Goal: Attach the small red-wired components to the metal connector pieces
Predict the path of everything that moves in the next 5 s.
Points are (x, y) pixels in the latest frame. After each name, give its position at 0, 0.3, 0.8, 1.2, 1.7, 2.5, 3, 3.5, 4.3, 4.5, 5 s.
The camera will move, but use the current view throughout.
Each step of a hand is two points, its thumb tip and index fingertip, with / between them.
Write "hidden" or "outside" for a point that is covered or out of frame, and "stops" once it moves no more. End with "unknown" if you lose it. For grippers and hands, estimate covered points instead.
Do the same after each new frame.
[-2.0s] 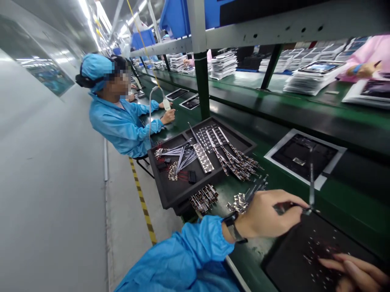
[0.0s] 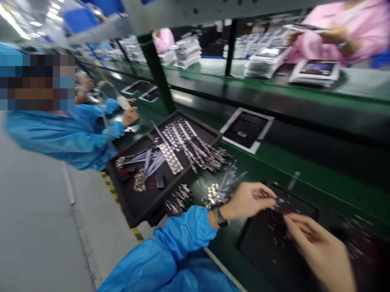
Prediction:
ribbon cable with metal connector board: (285, 195) (284, 206) (285, 211) (283, 212) (283, 212) (284, 214) (285, 215) (288, 216) (278, 208) (275, 179) (264, 182)
left hand: (281, 205)/(275, 199) (278, 210)/(272, 202) (279, 216)/(274, 209) (279, 218)/(275, 210) (279, 219)/(274, 212) (280, 220)/(274, 212) (279, 220)/(272, 211) (281, 221)/(272, 211) (274, 208)/(269, 201) (261, 189)/(256, 183) (257, 186)/(253, 181)
right hand: (283, 221)/(283, 221) (280, 220)/(278, 223) (280, 222)/(277, 225) (278, 223)/(276, 225) (276, 222)/(274, 226) (276, 223)/(274, 227) (277, 224)/(274, 227) (275, 224)/(272, 226) (279, 223)/(277, 219) (278, 223)/(275, 221) (285, 224)/(283, 222)

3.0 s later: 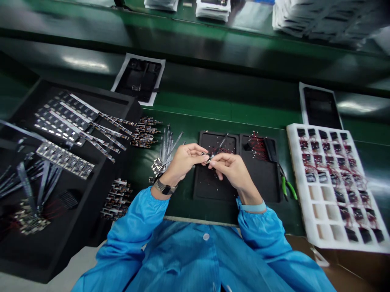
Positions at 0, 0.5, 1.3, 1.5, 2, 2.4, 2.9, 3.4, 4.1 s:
ribbon cable with metal connector board: (215, 152) (217, 151) (208, 149) (197, 124) (192, 132) (192, 134) (198, 139) (201, 150) (208, 155)
left hand: (211, 158)/(207, 153) (212, 159)/(207, 153) (203, 151)/(200, 147) (187, 140)/(184, 136) (186, 138)/(183, 135) (189, 140)/(186, 136) (193, 141)/(191, 133) (195, 145)/(195, 136) (204, 161)/(207, 161)
right hand: (210, 162)/(211, 165) (210, 162)/(210, 164) (212, 161)/(211, 158) (213, 160)/(211, 160) (219, 157)/(218, 156) (211, 163)/(212, 164) (219, 152)/(218, 154) (217, 156)/(216, 155) (206, 165)/(208, 169)

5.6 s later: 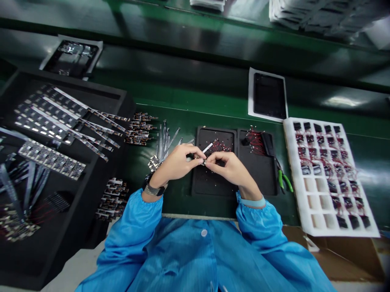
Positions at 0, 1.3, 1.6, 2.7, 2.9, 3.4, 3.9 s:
ribbon cable with metal connector board: (206, 150) (207, 151) (206, 151) (249, 83) (254, 84) (222, 92) (222, 92)
left hand: (202, 160)/(206, 161) (203, 162)/(206, 163) (204, 163)/(206, 163) (273, 81)/(276, 76) (273, 85)/(270, 86) (234, 89)/(232, 85) (162, 161)/(162, 161)
right hand: (205, 164)/(207, 167) (205, 166)/(206, 168) (204, 167)/(206, 169) (220, 152)/(217, 156) (225, 151)/(222, 157) (260, 141)/(255, 140) (246, 141)/(250, 142)

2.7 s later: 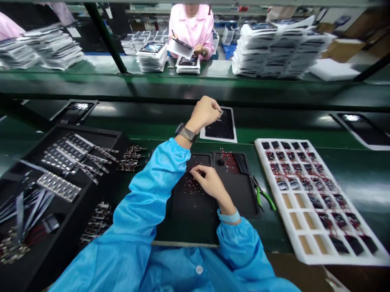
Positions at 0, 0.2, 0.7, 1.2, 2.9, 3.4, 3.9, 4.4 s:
ribbon cable with metal connector board: (219, 116) (226, 116) (203, 123) stops
ribbon cable with metal connector board: hidden hidden hidden hidden (143, 180) (144, 173) (171, 161) (183, 159)
left hand: (220, 116)/(220, 113) (227, 118)/(225, 118) (202, 122)/(200, 119) (136, 179)/(138, 180) (141, 189)/(139, 190) (140, 172)/(136, 175) (167, 159)/(167, 157) (179, 166)/(179, 166)
right hand: (191, 171)/(190, 175) (195, 170)/(195, 176) (220, 159)/(218, 159) (219, 161)/(224, 162) unknown

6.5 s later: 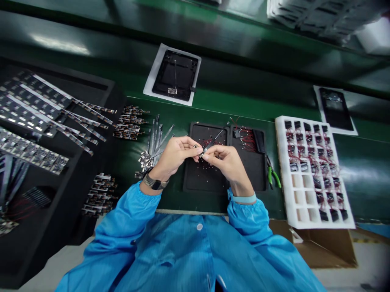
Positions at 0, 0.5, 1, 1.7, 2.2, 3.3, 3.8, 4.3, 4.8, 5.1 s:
ribbon cable with metal connector board: (209, 145) (212, 143) (192, 112) (195, 128) (192, 137) (202, 148) (200, 148) stops
left hand: (205, 150)/(200, 149) (207, 152)/(202, 150) (179, 130)/(178, 128) (184, 132)/(184, 131) (186, 133)/(181, 126) (198, 158)/(202, 157) (197, 157)/(200, 157) (196, 158)/(199, 158) (197, 159)/(198, 158) (198, 161)/(198, 159)
right hand: (202, 156)/(203, 158) (201, 157)/(204, 159) (203, 158)/(203, 157) (207, 150)/(206, 152) (209, 153)/(207, 154) (201, 163)/(202, 166) (198, 162)/(200, 165) stops

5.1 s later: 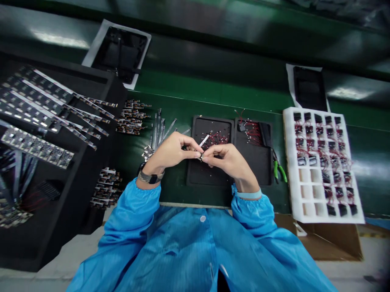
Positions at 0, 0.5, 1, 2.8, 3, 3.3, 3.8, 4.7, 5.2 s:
ribbon cable with metal connector board: (203, 144) (204, 144) (198, 147) (279, 87) stops
ribbon cable with metal connector board: hidden hidden hidden hidden hidden (154, 150) (154, 148) (208, 133) (212, 136)
small red-wired component: hidden hidden hidden (275, 145) (285, 147) (263, 146) (215, 152) (207, 145) (207, 147)
left hand: (201, 155)/(202, 153) (201, 157)/(202, 154) (200, 148)/(198, 140) outside unknown
right hand: (201, 159)/(203, 161) (201, 160)/(202, 161) (225, 149)/(221, 144) (277, 145)/(277, 146) (290, 143)/(291, 141) (268, 137)/(267, 143) (218, 151)/(215, 151) (208, 148)/(208, 151) (208, 148)/(207, 152)

